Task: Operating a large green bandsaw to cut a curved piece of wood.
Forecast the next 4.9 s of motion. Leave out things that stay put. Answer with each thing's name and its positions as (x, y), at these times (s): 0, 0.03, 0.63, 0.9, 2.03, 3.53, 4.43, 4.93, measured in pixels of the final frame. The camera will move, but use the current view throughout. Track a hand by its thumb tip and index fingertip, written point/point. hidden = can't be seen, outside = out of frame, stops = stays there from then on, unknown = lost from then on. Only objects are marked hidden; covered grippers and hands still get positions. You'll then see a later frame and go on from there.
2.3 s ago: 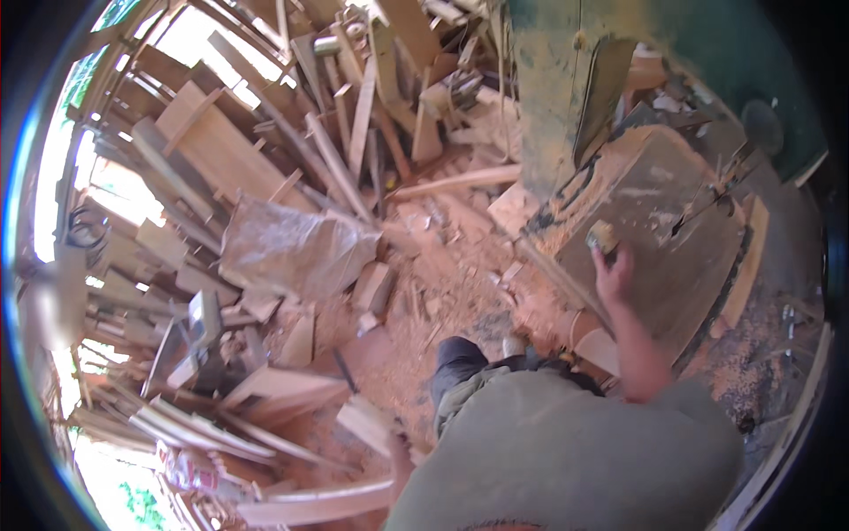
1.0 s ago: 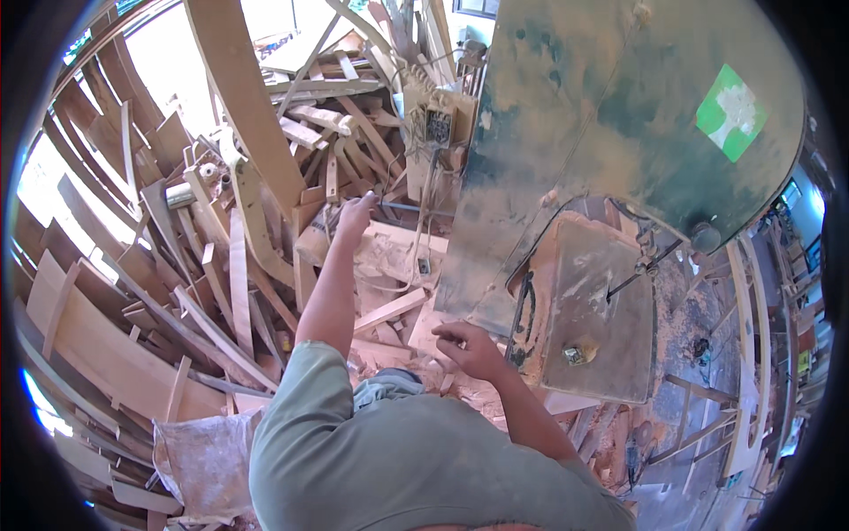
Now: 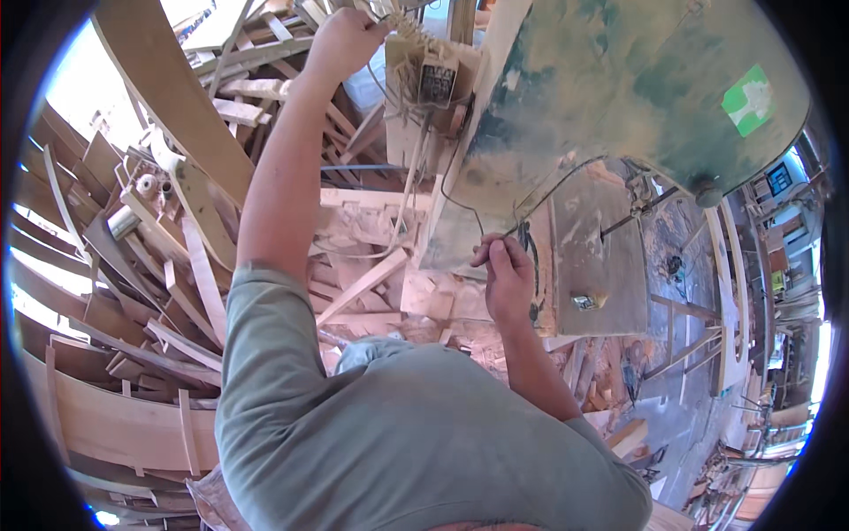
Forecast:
black electrical wire: (472, 212) (473, 214) (482, 205) (446, 217) (448, 216) (432, 199) (399, 182) (401, 178)
dusty grey electrical wire: (375, 77) (375, 81) (374, 131) (395, 170) (405, 135) (410, 128) (369, 134) (388, 135)
left hand: (385, 29)/(361, 45) (383, 32)/(361, 48) (351, 148)/(362, 168) (373, 178)/(381, 194) (391, 140)/(390, 147) (408, 133)/(386, 154) (330, 321)/(330, 327) (329, 336)/(331, 341)
right hand: (494, 248)/(482, 245) (495, 248)/(483, 244) (477, 226)/(467, 219) (453, 182)/(446, 187) (457, 180)/(451, 181) (439, 145)/(432, 154) (439, 136)/(434, 140) (419, 132)/(415, 141)

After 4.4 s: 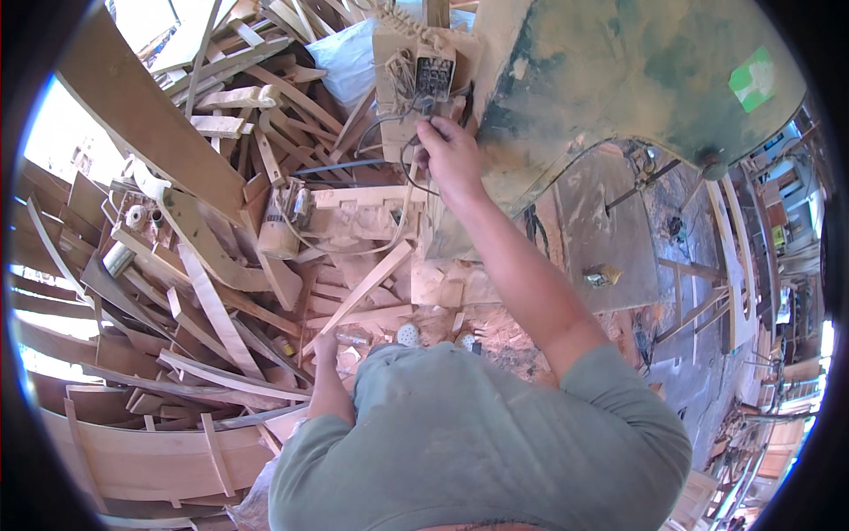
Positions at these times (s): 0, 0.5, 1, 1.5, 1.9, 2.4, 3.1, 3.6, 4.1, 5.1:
small dusty oil bottle: (602, 276) (602, 276) (602, 276) (602, 276) (602, 276) (601, 282) (686, 197) (668, 181) (671, 186) (662, 257)
black electrical wire: (407, 173) (409, 168) (389, 151) (409, 182) stops
dusty grey electrical wire: (373, 126) (392, 125) (381, 125) (386, 130) hidden hidden hidden hidden hidden hidden
left hand: (345, 313)/(346, 318) (346, 328)/(348, 332) (352, 328)/(352, 332) (351, 324)/(353, 329) (347, 327)/(348, 335) (377, 300)/(383, 314) (414, 306)/(417, 319) (593, 138)/(594, 153) (607, 131)/(611, 142) (585, 127)/(587, 136)
right hand: (447, 124)/(441, 128) (425, 121)/(421, 130) (409, 115)/(404, 128) (467, 228)/(470, 221) (576, 307)/(599, 309) (577, 287)/(596, 274) (686, 202)/(685, 185) (675, 184)/(667, 168) (679, 189)/(670, 176) (637, 262)/(635, 255)

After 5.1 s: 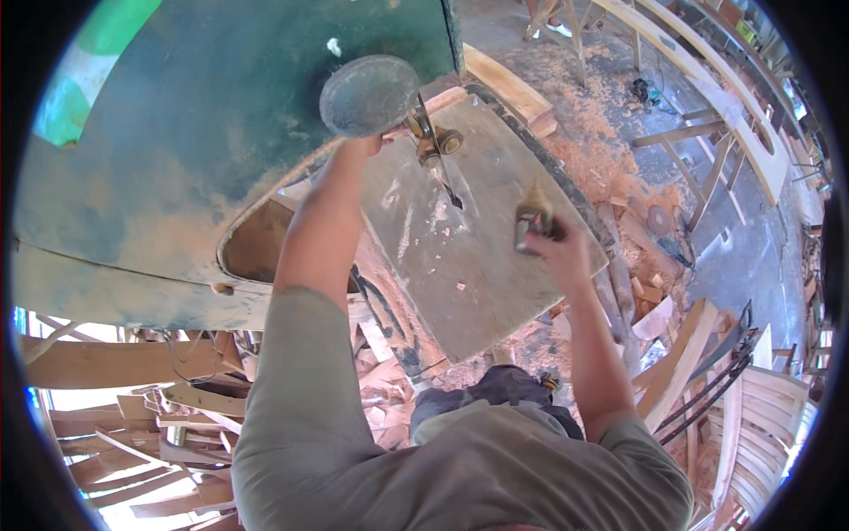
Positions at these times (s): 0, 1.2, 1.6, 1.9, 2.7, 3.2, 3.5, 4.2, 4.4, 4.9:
small dusty oil bottle: (533, 220) (399, 184) (453, 289) (496, 306) (353, 385) (355, 364) (363, 351) (413, 317) (369, 342) (382, 329)
left hand: (382, 107)/(398, 111) (392, 106)/(406, 109) (395, 107)/(407, 104) (383, 121)/(395, 129) (376, 375)/(375, 382) (382, 351)/(386, 358) (390, 341)/(388, 340) (449, 307)/(450, 306) (399, 333)/(397, 332) (412, 321)/(410, 321)
right hand: (523, 232)/(526, 215) (391, 184)/(386, 193) (445, 307)/(449, 279) (491, 317)/(495, 293) (446, 361)/(433, 347) (467, 346)/(457, 334) (490, 349)/(481, 330) (489, 357)/(489, 335) (492, 354)/(489, 333) (480, 359)/(477, 336)

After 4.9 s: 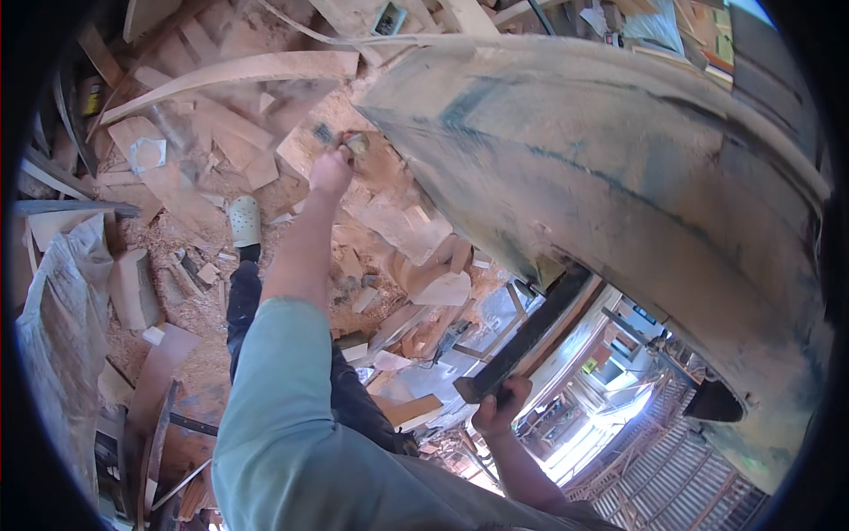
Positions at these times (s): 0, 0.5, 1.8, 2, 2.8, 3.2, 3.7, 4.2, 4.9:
left hand: (349, 160)/(344, 152) (229, 175)/(219, 177) (660, 203)/(652, 200) (670, 221)/(662, 222) (666, 219)/(657, 221) (580, 246)/(575, 226) (269, 374)/(258, 352) (149, 322)/(145, 331) (334, 157)/(294, 161)
right hand: (485, 396)/(504, 382) (457, 356)/(468, 343) (735, 323)/(734, 320) (731, 339)/(733, 326) (736, 340)/(737, 325) (739, 336)/(738, 324) (735, 327)/(735, 319) (503, 381)/(495, 383) (350, 456)/(343, 448)

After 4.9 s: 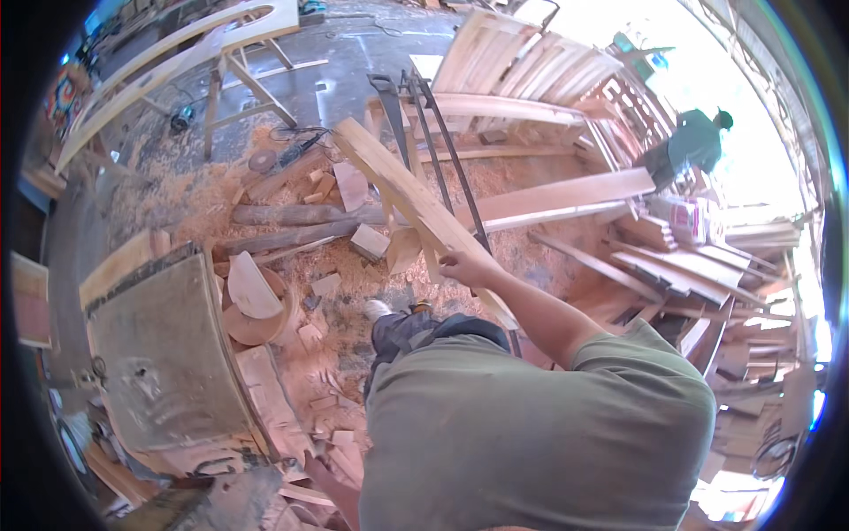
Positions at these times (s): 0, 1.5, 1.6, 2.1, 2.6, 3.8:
long curved wooden beam: (422, 216) (407, 191) (387, 184) (293, 256) (303, 288) (308, 285)
left hand: (300, 449)/(321, 451) (366, 404)/(369, 411) (372, 297)/(380, 308) (318, 283)/(340, 234) (304, 329)/(307, 279) (293, 307)/(301, 298)
right hand: (442, 270)/(444, 261) (449, 221)/(443, 187) (452, 220)/(438, 183) (447, 198)/(418, 176) (498, 193)/(499, 199) (487, 200)/(497, 212)

